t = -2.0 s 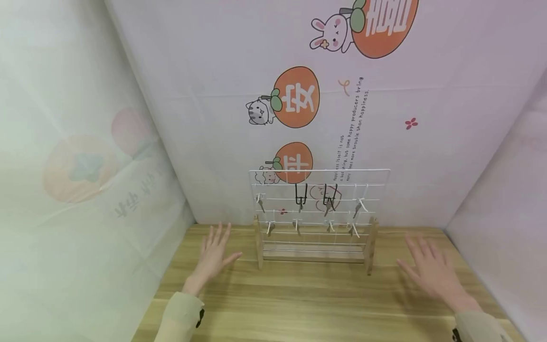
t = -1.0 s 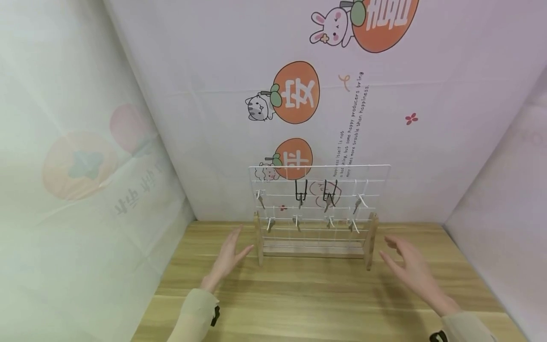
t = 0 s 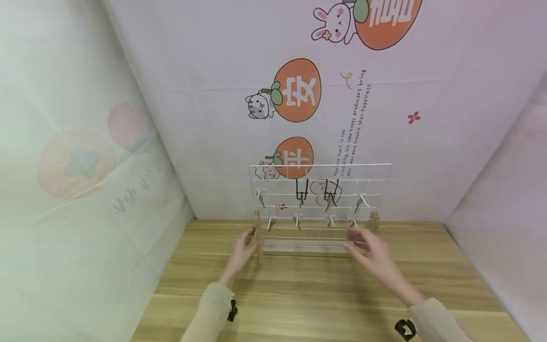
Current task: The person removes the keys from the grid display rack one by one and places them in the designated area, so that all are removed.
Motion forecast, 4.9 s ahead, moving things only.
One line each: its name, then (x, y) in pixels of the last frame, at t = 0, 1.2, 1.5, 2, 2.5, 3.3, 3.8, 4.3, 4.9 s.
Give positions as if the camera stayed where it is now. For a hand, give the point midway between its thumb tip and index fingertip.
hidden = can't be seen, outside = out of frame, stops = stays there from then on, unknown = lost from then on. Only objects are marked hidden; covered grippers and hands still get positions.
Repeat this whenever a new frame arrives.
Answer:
right hand: (351, 240) (309, 231) (300, 228) (288, 218) (277, 210) (269, 199) (268, 198) stops

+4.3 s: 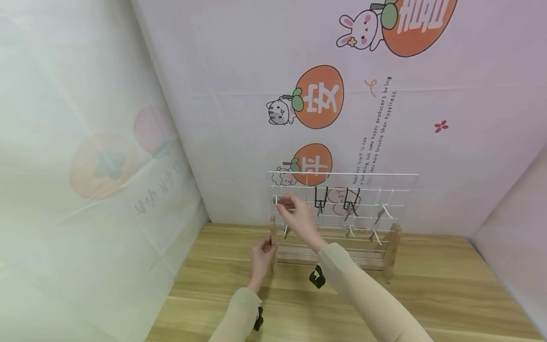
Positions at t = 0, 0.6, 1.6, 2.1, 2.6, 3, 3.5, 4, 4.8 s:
silver key: (275, 203) (276, 204) (275, 206) (274, 209) (275, 212) (275, 218) (285, 235) (297, 262) (299, 294)
right hand: (283, 204) (282, 202) (282, 202) (281, 203) (282, 207) (284, 213) (293, 230) (306, 255) (309, 289)

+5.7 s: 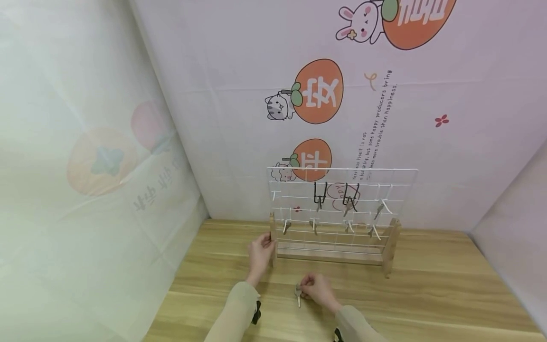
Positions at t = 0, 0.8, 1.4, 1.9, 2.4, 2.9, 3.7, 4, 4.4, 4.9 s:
right hand: (307, 289) (307, 288) (309, 290) (310, 290) (311, 291) (314, 288) (325, 245) (327, 230) (329, 215) (330, 206)

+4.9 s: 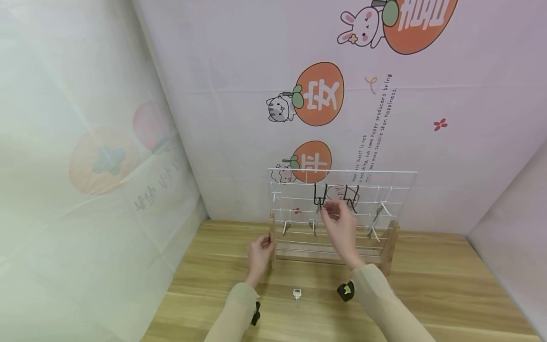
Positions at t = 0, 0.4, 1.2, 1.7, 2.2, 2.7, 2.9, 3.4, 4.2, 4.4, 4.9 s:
silver key: (319, 208) (319, 208) (318, 208) (316, 209) (317, 210) (317, 213) (317, 214) (320, 217) (318, 234) (318, 246) (318, 270)
right hand: (330, 207) (329, 206) (329, 204) (328, 204) (327, 207) (328, 209) (328, 210) (330, 213) (327, 228) (327, 241) (326, 266)

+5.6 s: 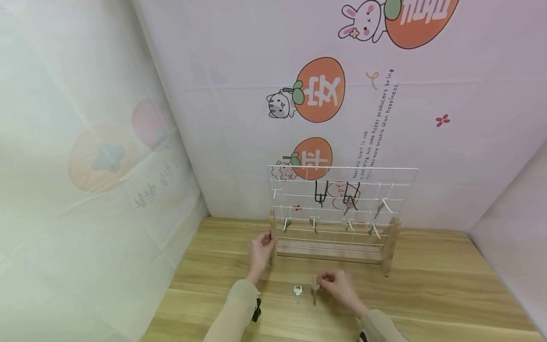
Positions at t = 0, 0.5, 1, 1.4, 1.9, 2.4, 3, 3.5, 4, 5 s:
right hand: (323, 281) (321, 285) (320, 286) (319, 287) (319, 287) (320, 285) (322, 285) (324, 285) (329, 277) (355, 230)

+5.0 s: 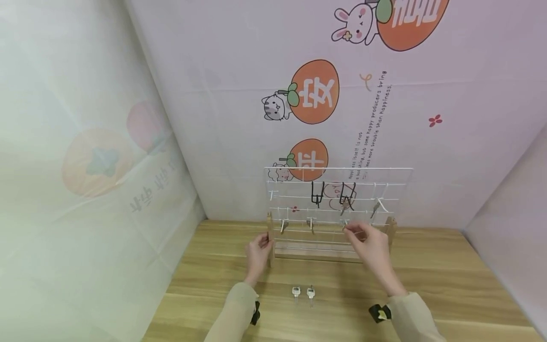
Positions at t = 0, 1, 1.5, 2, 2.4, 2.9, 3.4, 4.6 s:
right hand: (351, 230) (357, 204) (357, 201) (356, 202) (356, 204) (357, 205) (358, 208) (356, 210)

